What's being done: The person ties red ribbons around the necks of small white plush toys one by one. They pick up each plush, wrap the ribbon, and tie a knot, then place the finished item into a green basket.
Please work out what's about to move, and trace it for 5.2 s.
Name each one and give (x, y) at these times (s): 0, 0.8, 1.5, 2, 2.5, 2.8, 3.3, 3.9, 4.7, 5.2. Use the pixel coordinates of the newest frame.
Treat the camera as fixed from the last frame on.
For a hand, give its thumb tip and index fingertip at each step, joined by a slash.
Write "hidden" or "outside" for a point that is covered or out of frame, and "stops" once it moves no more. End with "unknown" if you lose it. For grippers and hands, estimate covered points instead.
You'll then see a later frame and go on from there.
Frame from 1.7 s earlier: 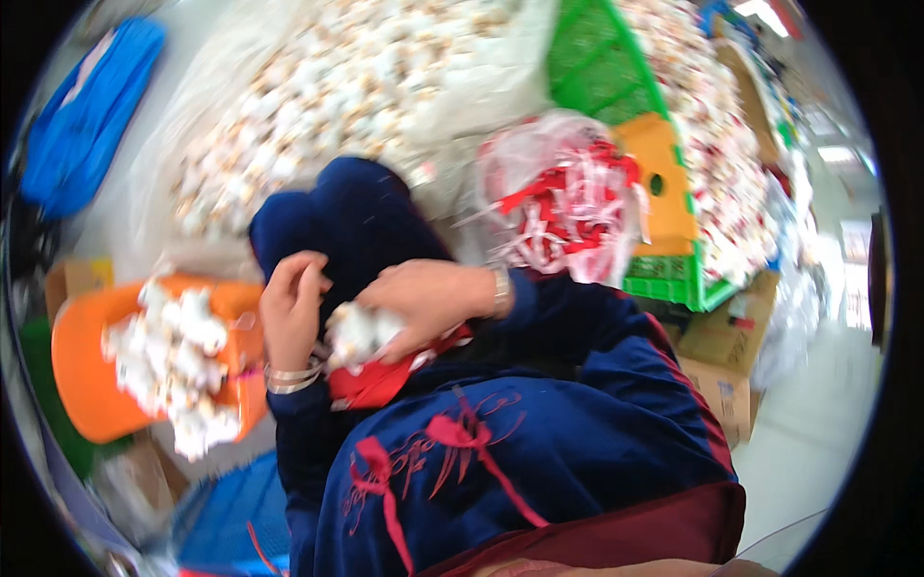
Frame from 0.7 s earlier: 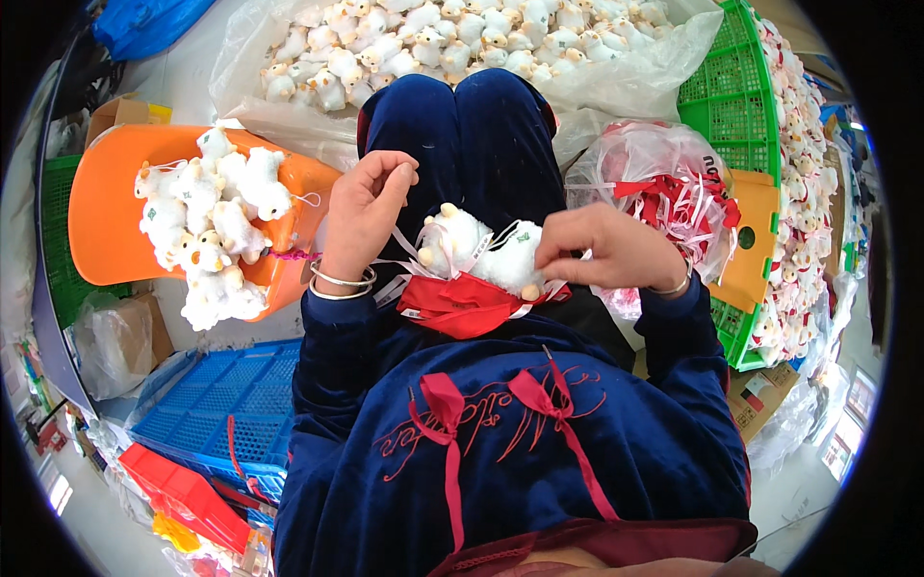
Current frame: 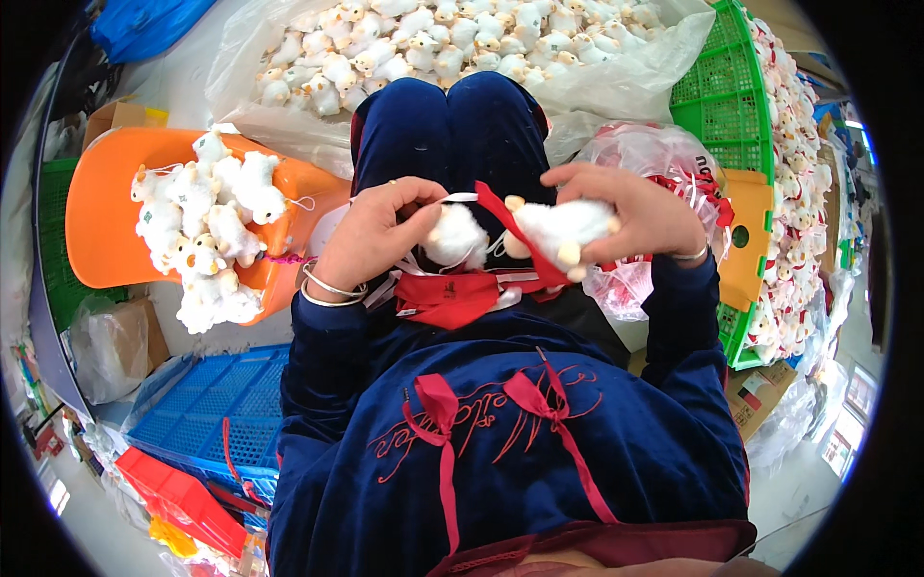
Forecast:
white plush lamb: (563, 231) (524, 117) (503, 153) (466, 171) (447, 169) (449, 162) (452, 148) (454, 151) (446, 155) (462, 154)
red scarf with white ribbon ties: (520, 238) (455, 178) (445, 154) (486, 119) (490, 138) (487, 143) (483, 124) (482, 137) (470, 148) (450, 139)
left hand: (435, 211)/(440, 201) (398, 172)/(388, 157) (465, 153)/(473, 153) (439, 192)/(461, 156) (458, 184)/(457, 154) (454, 165)/(451, 150) (470, 157)/(429, 157) (442, 167)/(439, 158) (440, 158)/(426, 162) (460, 153)/(446, 153)
right hand: (582, 260)/(558, 204) (557, 150)/(534, 103) (534, 204)/(505, 132) (501, 216)/(481, 150) (517, 136)/(501, 117) (491, 134)/(487, 136) (474, 130)/(481, 128) (461, 150)/(476, 131) (458, 156)/(468, 139) (464, 149)/(466, 140)

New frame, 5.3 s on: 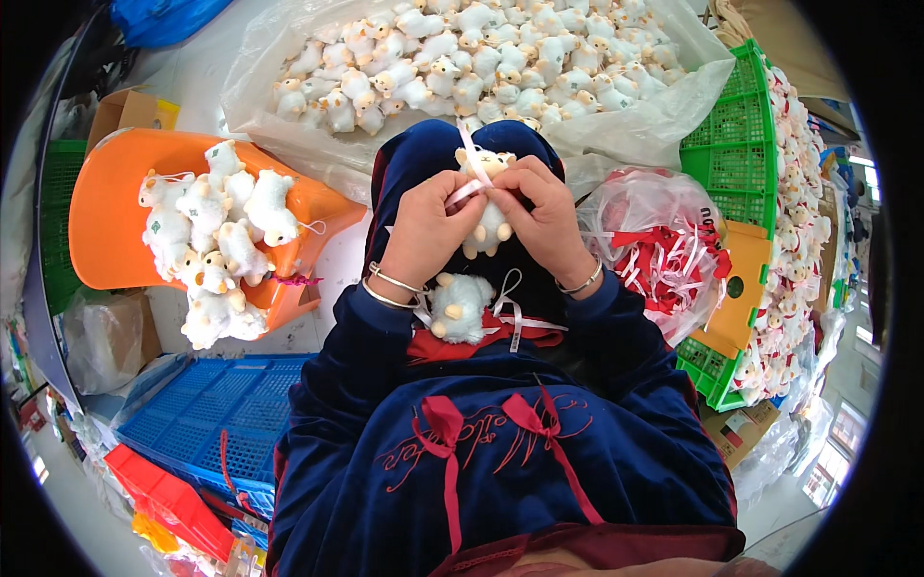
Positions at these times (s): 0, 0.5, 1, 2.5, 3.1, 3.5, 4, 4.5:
red scarf with white ribbon ties: (475, 183) (491, 182) (495, 176) (492, 179) (484, 189) (500, 186) (507, 188) (498, 188)
left hand: (484, 198)/(472, 196) (498, 195)/(489, 191) (506, 190)/(507, 177) (486, 178)/(487, 174) (494, 186)/(496, 183) (493, 193)/(495, 187) (489, 196)/(489, 190) (476, 207)/(475, 204)
right hand: (491, 194)/(494, 187) (506, 197)/(509, 194) (507, 191)/(505, 185) (506, 213)/(500, 208) (496, 184)/(491, 174) (517, 185)/(523, 181) (526, 189)/(528, 182) (523, 151)/(534, 161)

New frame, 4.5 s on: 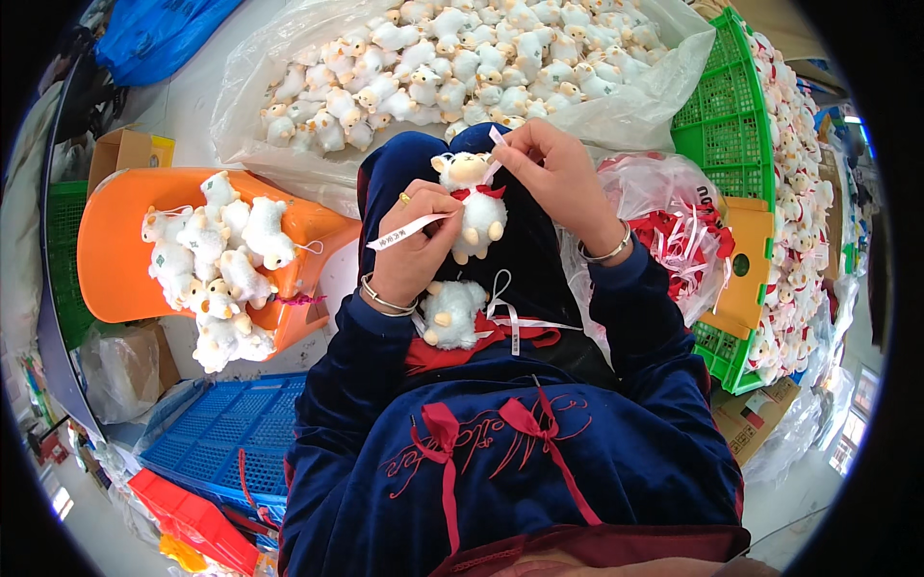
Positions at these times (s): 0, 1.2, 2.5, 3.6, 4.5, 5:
left hand: (460, 213)/(457, 211) (460, 202)/(460, 202) (485, 194)/(485, 190) stops
right hand: (499, 152)/(513, 161) (472, 202)/(472, 191) (493, 179)/(495, 188) (511, 185)/(519, 197) (501, 196)/(504, 200) (496, 189)/(496, 180)

